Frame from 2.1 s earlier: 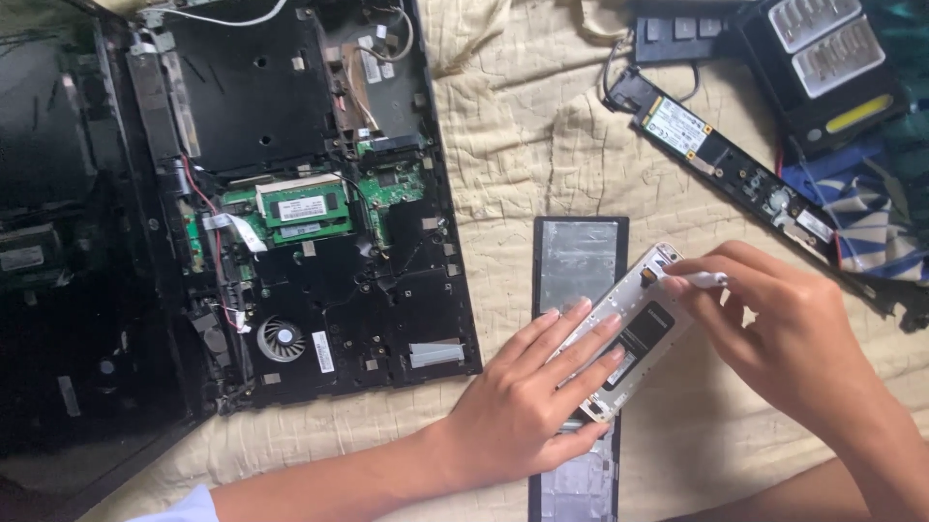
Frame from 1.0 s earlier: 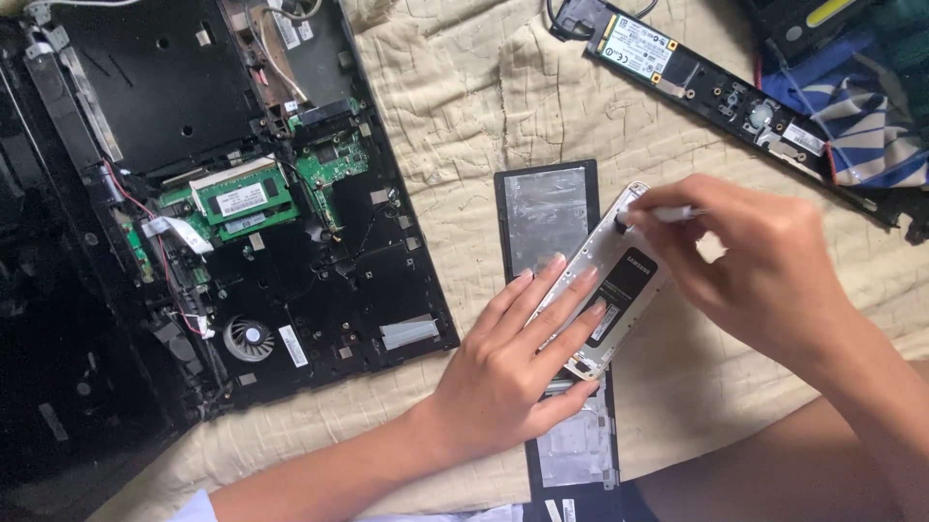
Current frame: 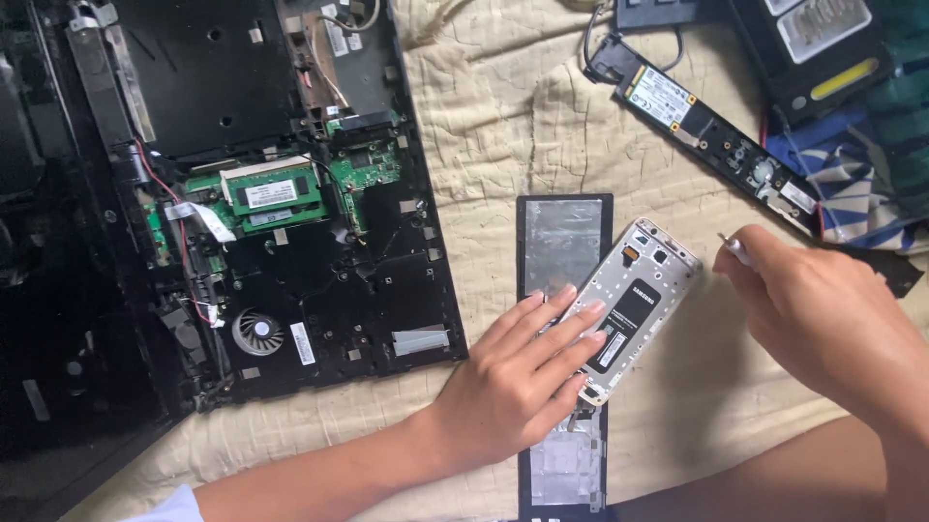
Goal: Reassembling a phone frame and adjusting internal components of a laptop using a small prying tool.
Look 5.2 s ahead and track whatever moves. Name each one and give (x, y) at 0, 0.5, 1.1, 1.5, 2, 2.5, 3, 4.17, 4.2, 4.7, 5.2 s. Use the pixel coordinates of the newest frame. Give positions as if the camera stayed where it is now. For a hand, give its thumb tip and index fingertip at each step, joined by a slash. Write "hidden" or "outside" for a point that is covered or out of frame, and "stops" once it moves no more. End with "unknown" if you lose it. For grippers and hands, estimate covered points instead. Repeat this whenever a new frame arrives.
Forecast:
silver Samsung phone frame: (623, 312) (617, 317) (600, 350) (586, 349) (581, 347) (580, 346) (579, 345) (605, 239) (578, 243) (297, 200) (304, 171)
small silver screwdriver tool: (737, 251) (705, 264) (701, 290) (688, 323) (679, 298) (679, 296) (675, 295) (790, 142) (746, 133) (348, 76) (336, 50)
left hand: (577, 380)/(596, 335) (576, 392)/(598, 345) (562, 376)/(577, 308) (566, 377)/(552, 297) (564, 379)/(552, 299) (565, 380)/(552, 300) (562, 378)/(553, 299) (547, 379)/(540, 302) (547, 380)/(544, 306) (538, 377)/(555, 313) (540, 378)/(561, 318)
right hand: (743, 277)/(746, 277) (664, 276)/(689, 261) (667, 307)/(680, 324) (642, 339)/(645, 310) (635, 324)/(640, 314) (635, 325)/(639, 311) (633, 323)/(639, 311) (711, 169)/(690, 179) (662, 160)/(646, 182) (304, 111)/(357, 163) (300, 88)/(324, 98)

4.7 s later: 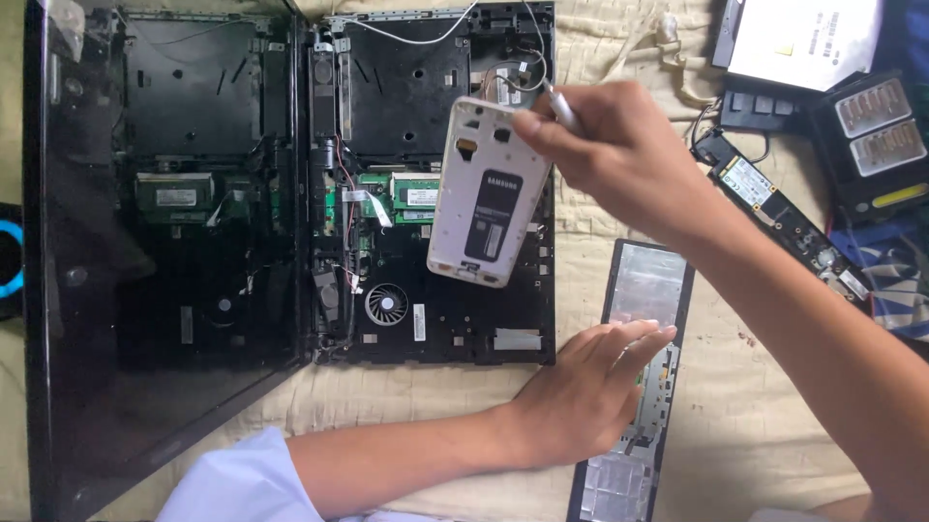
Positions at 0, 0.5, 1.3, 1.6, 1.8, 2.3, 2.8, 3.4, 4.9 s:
silver Samsung phone frame: (489, 193) (474, 176) (460, 193) stops
small silver screwdriver tool: (563, 110) (530, 92) (771, 279) (711, 267) (696, 274) (751, 99) (709, 118) (689, 159) (653, 172)
long black laptop touchpad panel with foil backing: (633, 396) (633, 396) (633, 396) (637, 405) (637, 406) (648, 230) (622, 245) (625, 254) (629, 252)
left hand: (627, 391)/(663, 331) (630, 391)/(665, 338) (633, 397)/(664, 335) (637, 403)/(665, 334) (637, 403)/(663, 332) (639, 397)/(649, 316) (636, 391)/(656, 321) (640, 398)/(656, 337) (658, 453)/(671, 344)
right hand: (522, 129)/(543, 174) (495, 114)/(506, 125) (735, 291)/(755, 313) (671, 276)/(715, 312) (659, 289)/(665, 311) (705, 99)/(713, 131) (685, 129)/(699, 116) (665, 151)/(656, 148) (647, 168)/(643, 165)

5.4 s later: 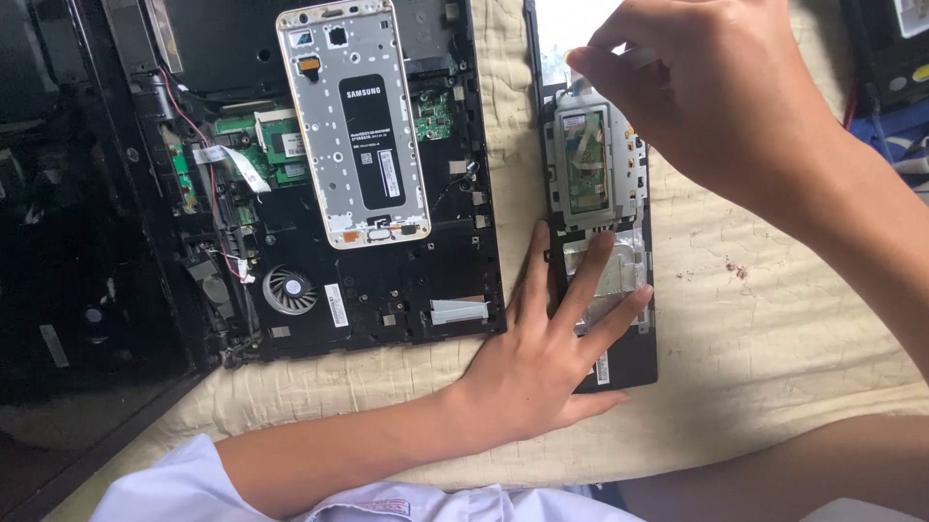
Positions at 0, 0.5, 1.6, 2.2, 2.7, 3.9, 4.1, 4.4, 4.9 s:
small silver screwdriver tool: (617, 67) hidden hidden hidden (607, 68) (579, 62) stops
right hand: (586, 57)/(600, 60) (568, 48)/(558, 19) (524, 62)/outside (554, 52)/(602, 45) (597, 72)/(572, 24) (595, 76)/(567, 28) (592, 77)/(568, 31) (584, 62)/(581, 17) (588, 66)/(581, 30)

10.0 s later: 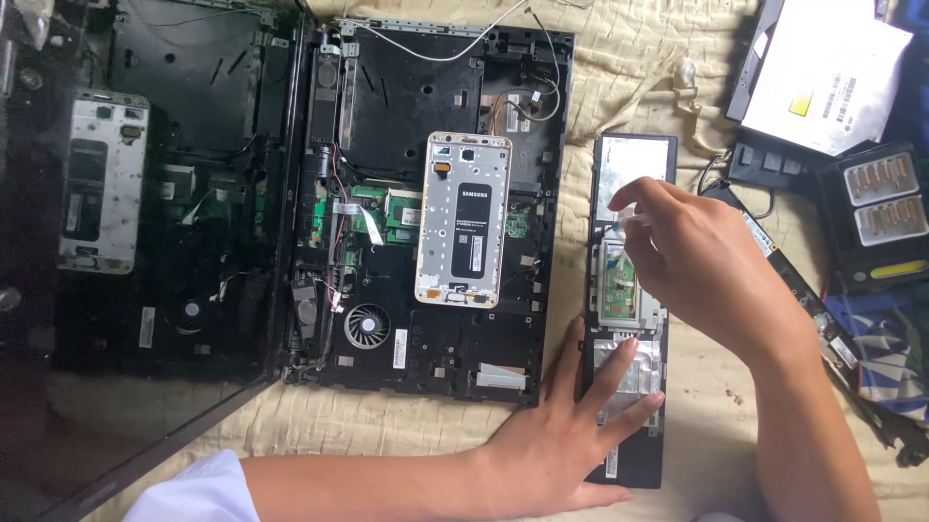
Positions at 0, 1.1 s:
right hand: (637, 230)/(621, 209) (613, 221)/(636, 197)

